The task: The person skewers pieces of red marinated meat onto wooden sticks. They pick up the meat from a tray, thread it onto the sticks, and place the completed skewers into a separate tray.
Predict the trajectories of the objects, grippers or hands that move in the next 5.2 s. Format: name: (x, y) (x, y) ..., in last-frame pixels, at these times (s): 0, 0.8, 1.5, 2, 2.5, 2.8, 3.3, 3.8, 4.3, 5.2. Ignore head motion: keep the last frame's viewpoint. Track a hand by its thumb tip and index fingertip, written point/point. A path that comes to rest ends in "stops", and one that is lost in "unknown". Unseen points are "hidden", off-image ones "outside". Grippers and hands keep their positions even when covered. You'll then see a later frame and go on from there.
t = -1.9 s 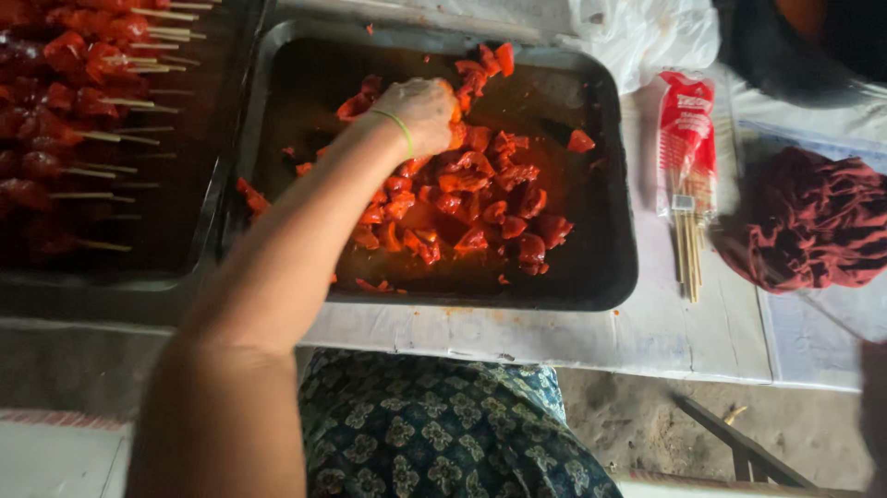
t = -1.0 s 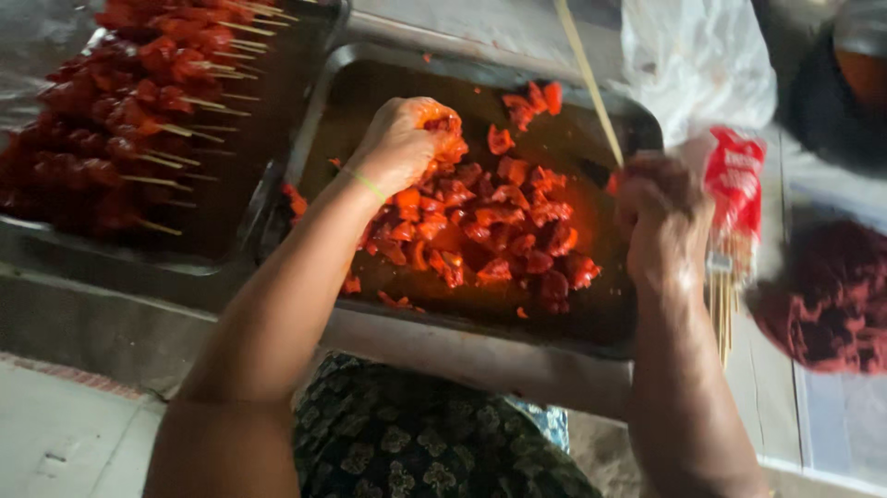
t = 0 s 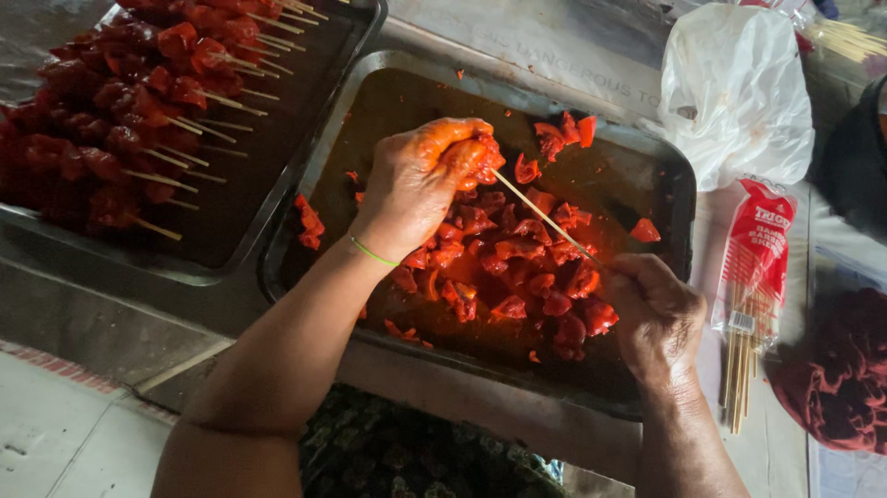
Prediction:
wooden skewer: (549, 220) (546, 219) (546, 210) (542, 216) (544, 225) (533, 199) (702, 152) (702, 164) (686, 164) (555, 205)
crumpled red meat piece: (478, 158) (504, 170) (502, 160) (493, 160) (505, 176) (576, 264) (713, 219) (710, 215) (695, 214) (594, 249)
red meat piece with smooth rind: hidden hidden hidden hidden hidden hidden hidden hidden (539, 197) (475, 130)
left hand: (478, 147)/(487, 129) (481, 151)/(492, 147) (487, 156)/(499, 123) (461, 136)/(483, 120) (486, 161)/(510, 167) (576, 265)/(586, 245) (514, 149)/(502, 149) (514, 166)/(518, 160) (526, 200)/(529, 199) (470, 111)/(468, 98)
right hand: (617, 277)/(610, 265) (612, 282)/(600, 270) (610, 277)/(603, 266) (602, 281)/(594, 268) (595, 286)/(583, 274) (599, 291)/(589, 280) (717, 259)/(722, 252) (718, 251)/(719, 244) (705, 254)/(709, 248) (626, 274)/(615, 260)

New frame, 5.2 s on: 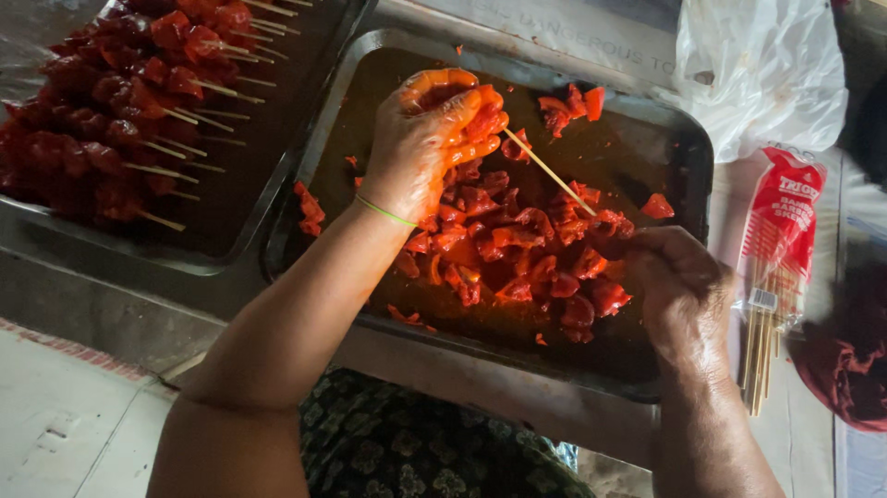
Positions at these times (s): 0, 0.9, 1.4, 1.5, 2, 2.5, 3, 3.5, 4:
wooden skewer: (565, 187) (564, 189) (562, 188) (564, 189) (565, 192) (565, 192) (563, 192) (548, 195) (544, 182)
crumpled red meat piece: (607, 230) (610, 234) (606, 231) (606, 231) (605, 232) (601, 230) (596, 231) (583, 237) (583, 245)
red meat piece with smooth rind: (480, 113) (481, 105) (486, 111) (487, 110) (494, 116) (499, 119) (509, 126) (505, 134) (580, 216)
left hand: (474, 93)/(472, 81) (470, 93)/(464, 81) (477, 98)/(473, 90) (477, 96)/(472, 91) (486, 104)/(479, 96) (492, 105)/(491, 101) (499, 113)/(504, 107) (487, 97)/(523, 100) (569, 203)/(588, 196)
right hand: (641, 254)/(630, 241) (637, 261)/(625, 245) (636, 261)/(623, 246) (632, 262)/(621, 246) (633, 263)/(619, 245) (626, 263)/(611, 251) (620, 267)/(611, 256) (608, 267)/(606, 254) (600, 266)/(604, 255)

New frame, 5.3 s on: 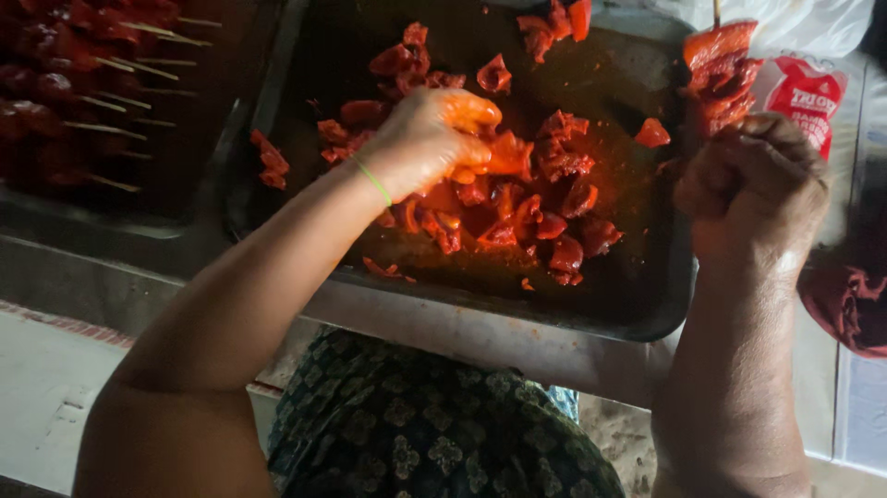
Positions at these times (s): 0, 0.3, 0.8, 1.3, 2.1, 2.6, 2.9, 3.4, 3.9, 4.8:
wooden skewer: (718, 35) (679, 36) (528, 138) (529, 144) (525, 154) (529, 142) (519, 155) (519, 155) (561, 117) (521, 146)
crumpled red meat piece: (725, 100) (693, 112) (570, 171) (569, 177) (568, 183) (575, 178) (565, 184) (565, 181) (606, 156) (568, 176)
red meat piece with smooth rind: (719, 50) (684, 68) (543, 151) (542, 156) (539, 165) (547, 155) (536, 168) (535, 167) (578, 133) (538, 159)
orange-red meat chunk: (504, 154) (473, 86) (415, 55) (417, 79) (422, 95) (367, 70) (402, 92) (405, 95) (401, 147) (397, 100)
left hand: (480, 147)/(494, 115) (449, 103)/(455, 69) (387, 43)/(394, 24) (412, 66)/(418, 43) (429, 81)/(426, 56) (372, 49)/(358, 34) (396, 75)/(391, 60) (406, 74)/(396, 53) (383, 162)/(390, 145) (380, 83)/(387, 65)
right hand: (735, 141)/(746, 141) (710, 155)/(713, 148) (611, 197)/(596, 185) (612, 201)/(599, 190) (604, 205)/(600, 199) (616, 203)/(605, 188) (608, 206)/(594, 194) (610, 202)/(598, 199) (647, 185)/(629, 176) (614, 203)/(599, 191)

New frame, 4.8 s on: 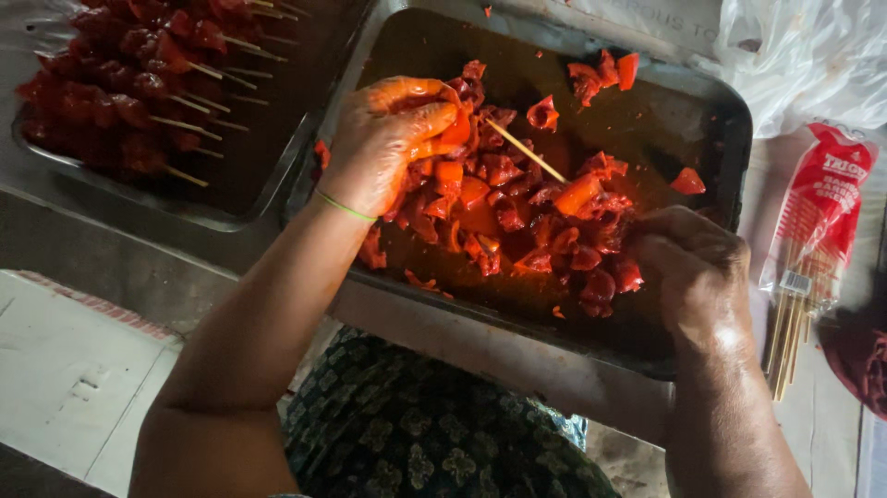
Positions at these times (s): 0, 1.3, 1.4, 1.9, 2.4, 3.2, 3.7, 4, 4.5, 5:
wooden skewer: (563, 180) (566, 186) (564, 185) (565, 183) (565, 183) (562, 181) (580, 142) (696, 110) (674, 121) (674, 117)
crumpled red meat piece: (606, 213) (608, 221) (606, 218) (608, 217) (607, 217) (603, 219) (626, 205) (717, 175) (698, 176) (695, 172)
red meat piece with smooth rind: (578, 194) (581, 202) (579, 200) (579, 197) (578, 197) (574, 196) (604, 174) (706, 136) (682, 140) (680, 136)
orange-red meat chunk: (452, 126) (459, 108) (466, 110) (486, 118) (495, 122) (520, 138) (586, 147) (694, 100) (669, 110) (666, 105)
left hand: (439, 110)/(447, 94) (443, 90)/(446, 77) (450, 93)/(451, 81) (472, 104)/(476, 91) (478, 110)/(474, 90) (506, 135)/(509, 122) (504, 126)/(511, 105) (471, 160)/(481, 143) (471, 187)/(470, 187) (542, 191)/(544, 193)
right hand: (649, 244)/(635, 231) (649, 248)/(639, 236) (646, 246)/(636, 235) (641, 246)/(630, 234) (641, 247)/(631, 236) (636, 249)/(629, 239) (663, 233)/(656, 232) (732, 212)/(738, 205) (718, 214)/(719, 211) (715, 213)/(719, 207)

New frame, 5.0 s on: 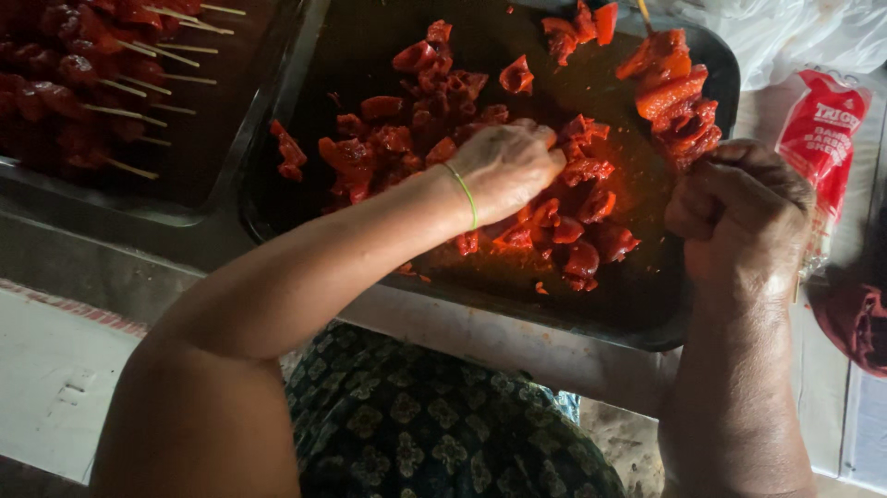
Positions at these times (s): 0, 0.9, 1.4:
wooden skewer: (665, 72) (551, 131) (557, 127)
crumpled red meat piece: (687, 130) (597, 179) (603, 176)
red meat piece with smooth rind: (672, 93) (571, 158) (576, 156)
orange-red meat chunk: (657, 58) (551, 134) (555, 129)
dark red meat piece: (557, 155) (466, 61) (471, 59)
left hand: (528, 159)/(531, 162) (455, 35)/(452, 9) (456, 32)/(452, 7)
right hand: (708, 173)/(713, 167) (638, 211)/(623, 197) (636, 215)/(626, 209)

